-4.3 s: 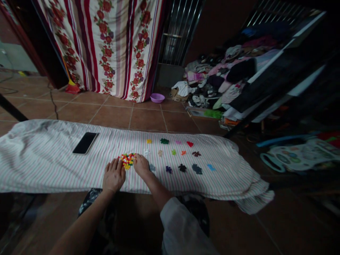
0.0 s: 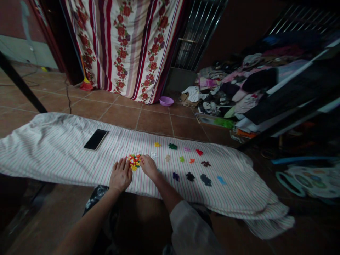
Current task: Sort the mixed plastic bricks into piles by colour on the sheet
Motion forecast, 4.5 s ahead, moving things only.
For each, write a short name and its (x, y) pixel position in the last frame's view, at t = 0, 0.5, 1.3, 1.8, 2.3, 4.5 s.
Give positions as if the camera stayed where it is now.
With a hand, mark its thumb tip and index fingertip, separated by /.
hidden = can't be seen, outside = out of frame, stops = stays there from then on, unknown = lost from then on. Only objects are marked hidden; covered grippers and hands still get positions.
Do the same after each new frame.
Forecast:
small yellow plastic brick: hidden hidden hidden hidden (141, 160) (158, 147)
right hand: (141, 161)/(139, 160) (142, 161)/(139, 160) (143, 160)/(140, 160) (143, 160)/(140, 160) (143, 161)/(141, 160) (158, 147)/(157, 147)

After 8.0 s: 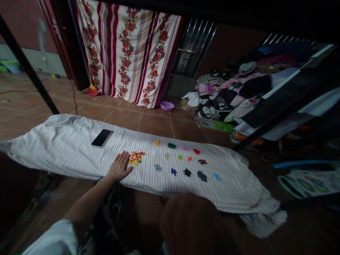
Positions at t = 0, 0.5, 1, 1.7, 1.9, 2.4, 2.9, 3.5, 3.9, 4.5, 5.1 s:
small yellow plastic brick: hidden hidden hidden hidden hidden (133, 161) (139, 168) (142, 171) (148, 165) (160, 143) (160, 143)
left hand: (132, 168)/(129, 156) (129, 162)/(129, 157) stops

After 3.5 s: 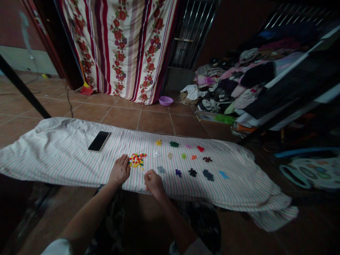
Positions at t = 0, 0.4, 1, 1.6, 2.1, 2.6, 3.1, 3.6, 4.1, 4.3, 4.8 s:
small yellow plastic brick: (145, 175) (151, 168) (162, 143) (162, 142) hidden hidden hidden hidden hidden hidden hidden
small yellow plastic brick: (142, 169) (142, 169) (142, 169) (142, 169) (142, 169) (142, 170) (145, 171) (147, 167) (158, 145) (160, 142) (158, 142)
right hand: (146, 176)/(145, 177) (150, 165)/(152, 167) (163, 144)/(163, 144) (164, 143)/(162, 142) (149, 160)/(146, 158) (144, 171)/(142, 172) (146, 172)/(144, 172) (148, 169)/(145, 167) (159, 148)/(157, 147) (161, 143)/(159, 142) (160, 140)/(158, 140)

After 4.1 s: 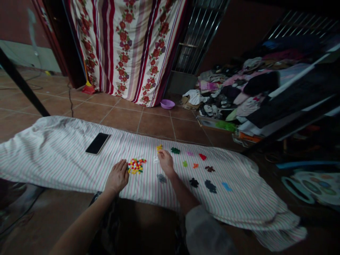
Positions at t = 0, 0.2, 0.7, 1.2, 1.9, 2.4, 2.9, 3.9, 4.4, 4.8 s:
small yellow plastic brick: hidden hidden hidden hidden hidden (142, 168) (144, 170) (161, 148) (160, 148) hidden
right hand: (159, 154)/(157, 153) (162, 149)/(160, 148) (161, 145)/(158, 145) (152, 159)/(149, 157) (144, 169)/(141, 168) (145, 170)/(143, 169) (146, 170)/(143, 170) (162, 148)/(160, 147) (161, 147)/(159, 146) (153, 157)/(152, 156)

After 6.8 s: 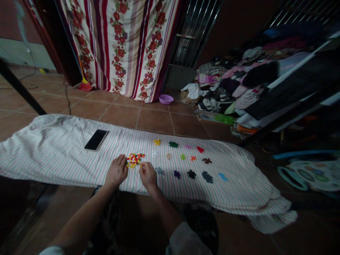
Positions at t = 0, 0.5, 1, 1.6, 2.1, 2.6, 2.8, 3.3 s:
small yellow plastic brick: (140, 166) (145, 158) (161, 142) (159, 141) (158, 141) hidden hidden hidden
right hand: (142, 167)/(140, 166) (147, 162)/(145, 160) (162, 144)/(161, 143) (159, 141)/(158, 139) (158, 141)/(157, 138) (144, 156)/(141, 154) (138, 166)/(134, 164) (136, 167)/(134, 165)

